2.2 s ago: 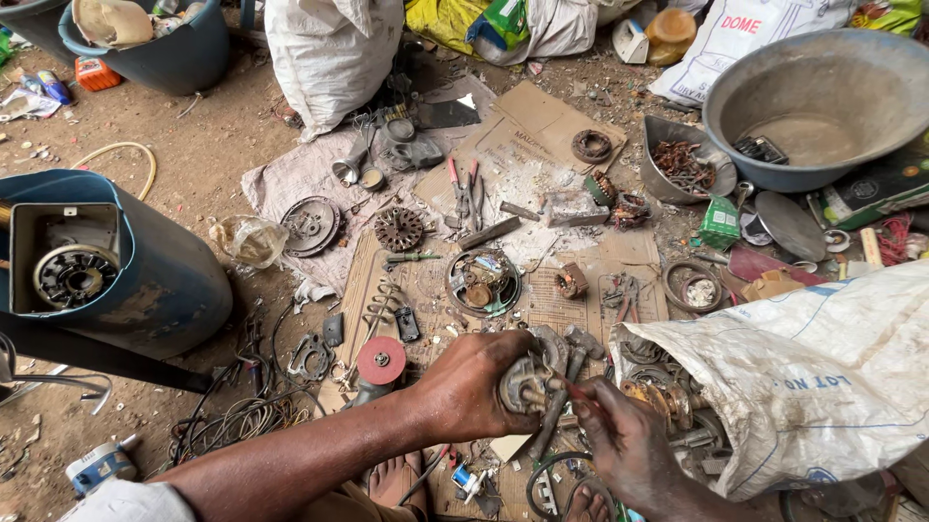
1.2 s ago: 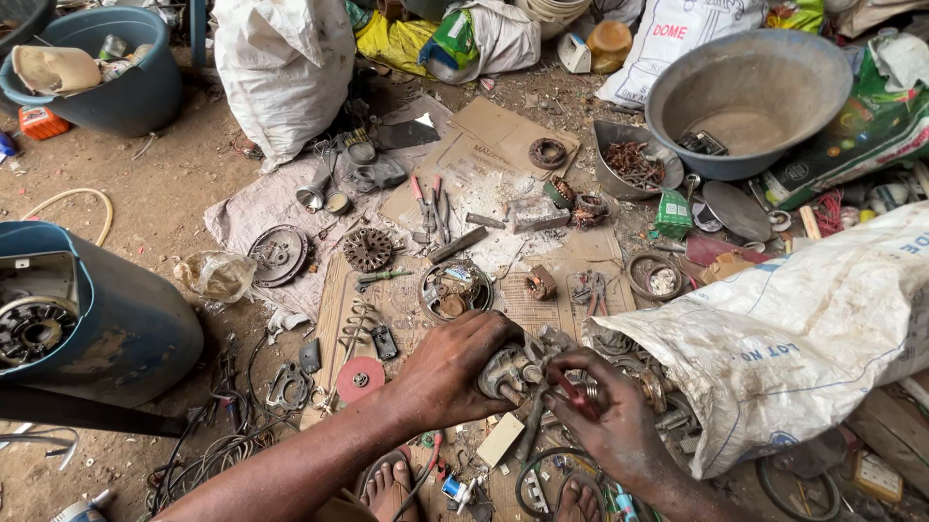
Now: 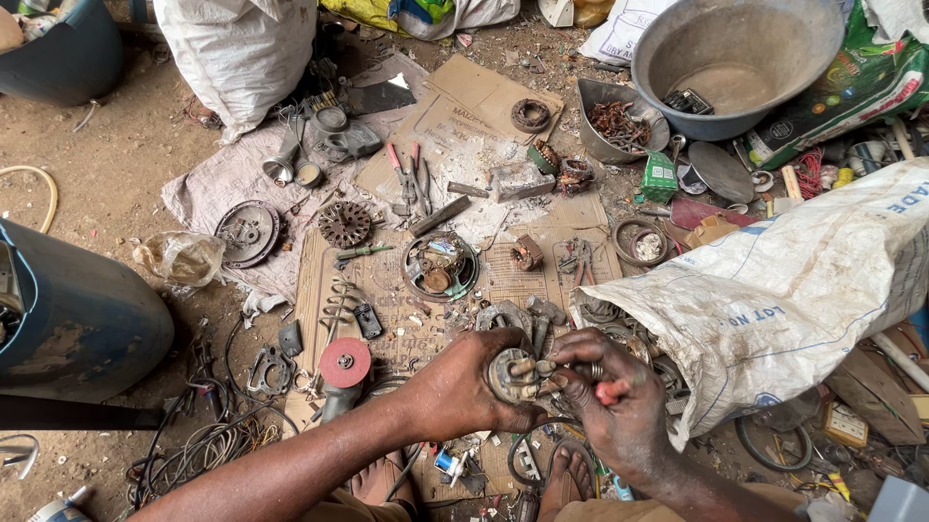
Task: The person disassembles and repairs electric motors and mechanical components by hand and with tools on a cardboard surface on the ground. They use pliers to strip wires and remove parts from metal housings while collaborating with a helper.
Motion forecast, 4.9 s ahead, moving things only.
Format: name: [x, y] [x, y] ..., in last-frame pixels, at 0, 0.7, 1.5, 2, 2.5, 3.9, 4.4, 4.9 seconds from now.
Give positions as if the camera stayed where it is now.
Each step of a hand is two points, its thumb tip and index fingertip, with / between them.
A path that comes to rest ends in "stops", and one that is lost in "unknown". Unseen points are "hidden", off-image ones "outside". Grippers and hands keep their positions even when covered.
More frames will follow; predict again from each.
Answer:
cylindrical metal solenoid with terminal studs: [514, 376] [510, 376] [510, 392] [500, 389] [499, 399] [496, 422] [484, 425] [478, 428]
thin red-handled screwdriver: [610, 389] [593, 343] [581, 360] [571, 375] [554, 379] [569, 389] [561, 408] [546, 431]
left hand: [538, 423]/[522, 342] [519, 425]/[506, 349] [517, 439]/[513, 367] [513, 439]/[515, 368] [510, 445]/[523, 359] [476, 429]/[513, 376] [477, 463]/[509, 388] [474, 467]/[503, 391]
right hand: [556, 375]/[554, 363] [549, 378]/[548, 357] [554, 398]/[548, 366] [544, 411]/[542, 379] [546, 411]/[535, 401] [548, 429]/[538, 416] [604, 427]/[560, 393] [593, 443]/[549, 419]

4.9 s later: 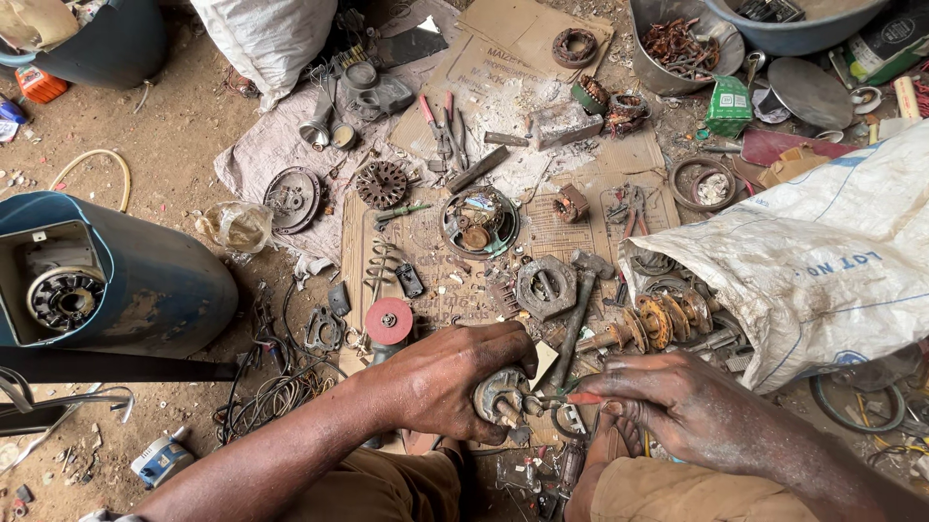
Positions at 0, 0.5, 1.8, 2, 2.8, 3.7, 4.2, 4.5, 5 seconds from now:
cylindrical metal solenoid with terminal studs: [502, 396] [509, 397] [525, 381] [530, 379] [521, 378] [493, 341] [406, 277] [367, 252] [359, 217]
thin red-handled screwdriver: [578, 397] [571, 400] [603, 356] [602, 358] [644, 353] [660, 333] [604, 311] [547, 302] [517, 204]
left hand: [499, 435]/[529, 358] [504, 444]/[533, 368] [527, 431]/[547, 356] [531, 430]/[550, 362] [523, 424]/[545, 355] [509, 386]/[518, 287] [447, 311]/[419, 248] [394, 261]/[375, 235] [407, 235]/[380, 199]
right hand: [629, 410]/[581, 387] [589, 412]/[575, 402] [577, 396]/[574, 376] [569, 396]/[573, 371] [598, 379]/[596, 354] [618, 353]/[617, 336] [594, 330]/[593, 324] [536, 315]/[538, 315] [501, 215]/[504, 214]

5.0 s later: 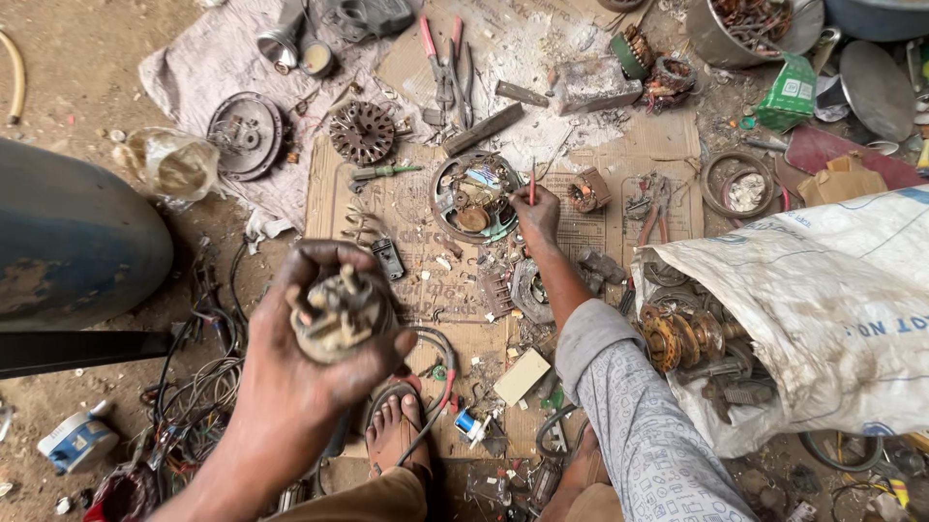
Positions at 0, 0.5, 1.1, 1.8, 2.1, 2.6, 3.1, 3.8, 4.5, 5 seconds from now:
cylindrical metal solenoid with terminal studs: [337, 312] [375, 309] [440, 380] [554, 501] [568, 484] [572, 489] [573, 486] [501, 470] [508, 472] [517, 461]
thin red-handled screwdriver: [531, 186] [529, 185] [603, 224] hidden hidden hidden hidden hidden hidden hidden
left hand: [411, 345]/[370, 272] [429, 338]/[401, 275] [487, 436]/[474, 357] outside/[591, 471] outside/[592, 438] outside/[597, 437] outside/[586, 434] [524, 500]/[537, 436] [560, 514]/[549, 436] [553, 497]/[542, 423]
right hand: [511, 198]/[515, 197] [509, 199]/[512, 195] [583, 180]/[569, 159] outside/[636, 507] [637, 514]/[635, 492] [632, 517]/[649, 500] outside/[624, 483] [675, 495]/[671, 454] [679, 489]/[665, 451] [655, 472]/[638, 424]

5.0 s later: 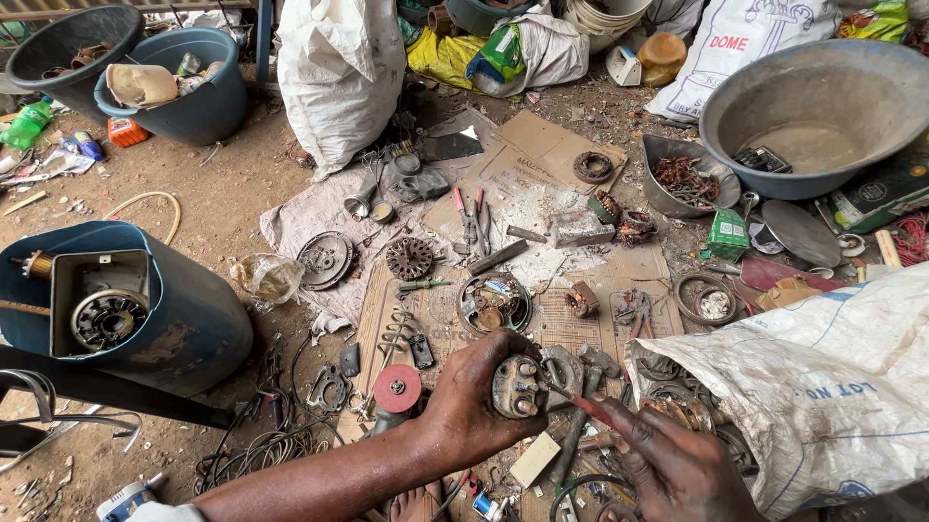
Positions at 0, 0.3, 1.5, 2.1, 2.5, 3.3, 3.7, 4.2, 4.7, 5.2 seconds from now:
cylindrical metal solenoid with terminal studs: [518, 386] [517, 388] [514, 464] [482, 391] [477, 390] [490, 435] [501, 433] [507, 431] [516, 437] [517, 428]
thin red-handled screwdriver: [585, 406] [576, 413] [591, 465] [569, 466] [559, 439] stops
pliers with faded pink-red handles: [663, 492] [663, 492] [663, 492] [663, 492] [650, 491] [640, 498] [617, 493] [614, 504] [609, 502] [609, 489]
left hand: [541, 416]/[533, 357] [541, 416]/[531, 355] [509, 449]/[521, 428] [496, 431]/[489, 372] [488, 440]/[484, 377] [506, 400]/[498, 395] [515, 393]/[498, 415] [528, 393]/[511, 408] [533, 411]/[515, 417] [521, 405]/[517, 405]
right hand: [625, 450]/[606, 402] [605, 442]/[584, 411] [636, 491]/[602, 462] [589, 477]/[583, 460] [641, 499]/[657, 486] outside outside outside outside outside

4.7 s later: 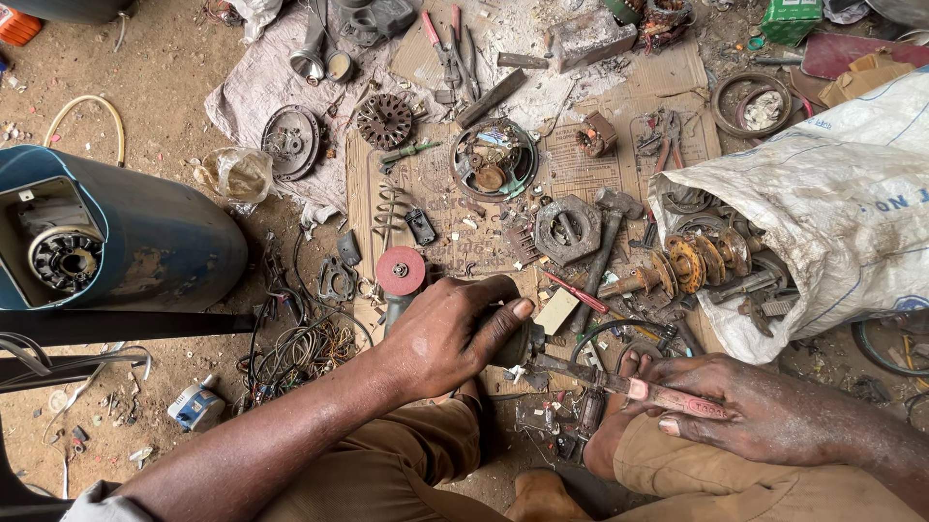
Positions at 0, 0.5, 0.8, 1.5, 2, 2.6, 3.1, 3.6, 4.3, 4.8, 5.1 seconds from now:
cylindrical metal solenoid with terminal studs: [511, 338] [511, 330] [509, 313] [514, 302] [506, 337] [508, 354] [506, 353] [500, 350] [498, 350] [500, 355] [498, 358]
pliers with faded pink-red handles: [627, 387] [622, 382] [616, 366] [604, 354] [600, 353] [599, 365] [596, 363] [595, 371] [598, 371] [593, 369] [591, 375]
left hand: [525, 309]/[511, 311] [511, 304]/[509, 299] [502, 313]/[512, 265] [505, 268]/[515, 260] [492, 354]/[501, 313] [507, 388]/[502, 348] [502, 382]/[497, 328] [496, 385]/[496, 333] [499, 383]/[498, 328] [496, 389]/[501, 338] [493, 391]/[498, 337]
right hand: [664, 432]/[638, 406] [648, 426]/[615, 392] [651, 407]/[602, 371] [643, 397]/[603, 374] [626, 380]/[637, 335] [661, 381]/[635, 330] [634, 382]/[633, 340] [653, 398]/[629, 362] [644, 406]/[592, 371] [645, 394]/[598, 373] [647, 392]/[609, 373]

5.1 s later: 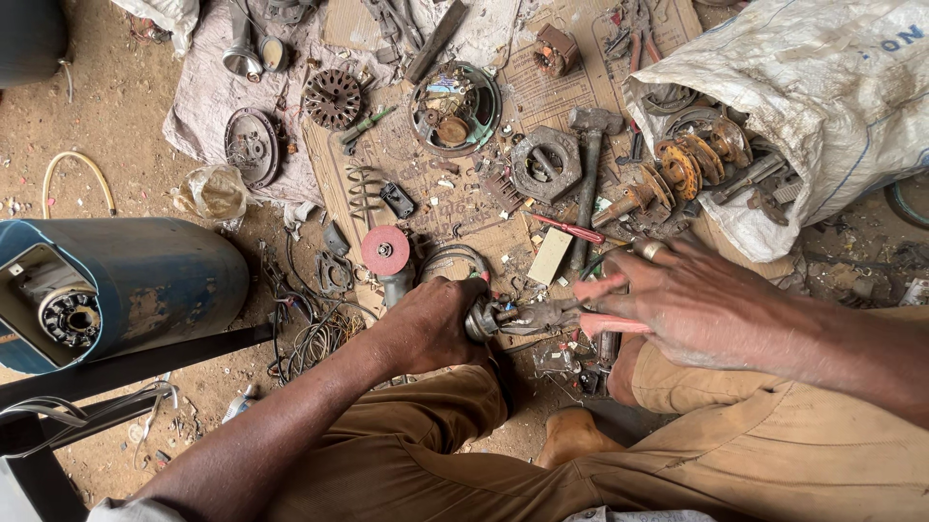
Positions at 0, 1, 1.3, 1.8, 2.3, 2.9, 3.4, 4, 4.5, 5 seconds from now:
pliers with faded pink-red handles: [572, 315] [577, 325] [571, 311] [579, 330] [575, 328] [578, 327] [578, 326] [573, 318] [582, 330] [578, 328]
right hand: [642, 316]/[598, 306] [648, 333]/[585, 333] [631, 322]/[580, 318] [656, 344]/[583, 336] [649, 332]/[582, 330] [648, 338]/[586, 329] [658, 337]/[582, 330] [607, 340]/[606, 305] [648, 344]/[580, 334] [651, 342]/[585, 333]

